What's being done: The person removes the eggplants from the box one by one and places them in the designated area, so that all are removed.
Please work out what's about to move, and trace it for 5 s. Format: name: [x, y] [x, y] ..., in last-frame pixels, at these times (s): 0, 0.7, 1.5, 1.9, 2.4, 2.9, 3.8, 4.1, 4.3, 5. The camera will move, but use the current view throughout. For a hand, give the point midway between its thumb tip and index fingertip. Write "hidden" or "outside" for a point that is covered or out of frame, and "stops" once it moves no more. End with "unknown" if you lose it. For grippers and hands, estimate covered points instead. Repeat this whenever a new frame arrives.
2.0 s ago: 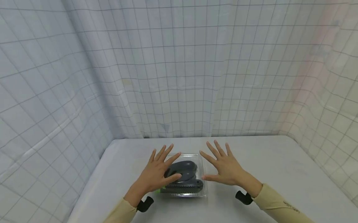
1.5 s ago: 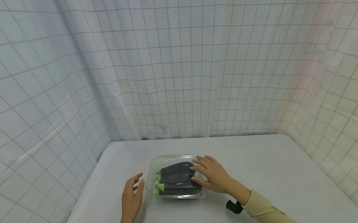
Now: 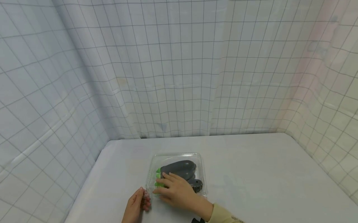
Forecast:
right hand: [151, 194] [150, 196] [151, 194] [151, 194] [151, 193] [151, 193] [151, 193] [151, 195] [154, 196] [177, 197]

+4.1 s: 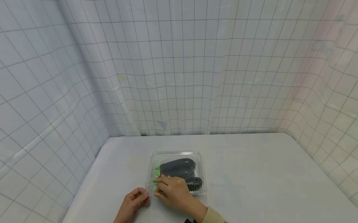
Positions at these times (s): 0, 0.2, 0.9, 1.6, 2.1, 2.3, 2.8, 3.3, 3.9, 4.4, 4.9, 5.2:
left hand: [143, 192] [143, 192] [142, 191] [143, 191] [154, 194] [161, 193] [173, 192] [179, 192] stops
right hand: [151, 192] [153, 193] [176, 195] [185, 194] [186, 193] [186, 192] [187, 192] [187, 192] [190, 194] stops

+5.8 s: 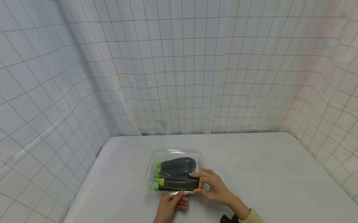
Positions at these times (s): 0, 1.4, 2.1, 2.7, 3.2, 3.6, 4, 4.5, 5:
left hand: [180, 192] [180, 194] [160, 189] [144, 188] stops
right hand: [192, 191] [191, 189] [191, 190] [190, 191] [190, 194] [188, 188] [187, 176] [193, 156] [194, 143]

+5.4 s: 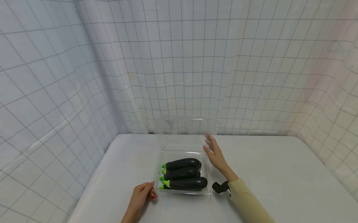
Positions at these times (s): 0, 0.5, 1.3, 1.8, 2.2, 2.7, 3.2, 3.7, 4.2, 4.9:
right hand: [200, 140] [199, 145] [199, 147] [199, 148] [199, 148] [200, 149] [200, 149] [201, 149] [201, 143] [180, 177]

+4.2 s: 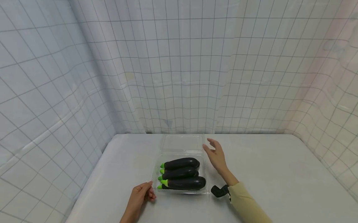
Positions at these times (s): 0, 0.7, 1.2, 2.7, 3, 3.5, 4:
dark eggplant with green stem: [183, 183] [183, 183] [183, 183] [183, 182] [183, 181] [182, 175] [186, 165]
right hand: [199, 142] [178, 176] [181, 182] [181, 184] [181, 183] [181, 179] [182, 169]

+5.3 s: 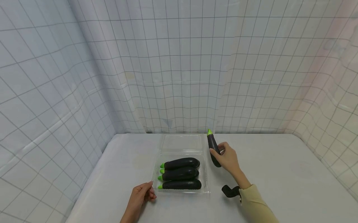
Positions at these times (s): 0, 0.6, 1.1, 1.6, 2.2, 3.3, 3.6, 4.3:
dark eggplant with green stem: [214, 149] [220, 153] [221, 156] [220, 159] stops
right hand: [208, 149] [214, 151] [214, 155] [213, 157] [213, 158] [213, 155] [213, 155] [211, 150]

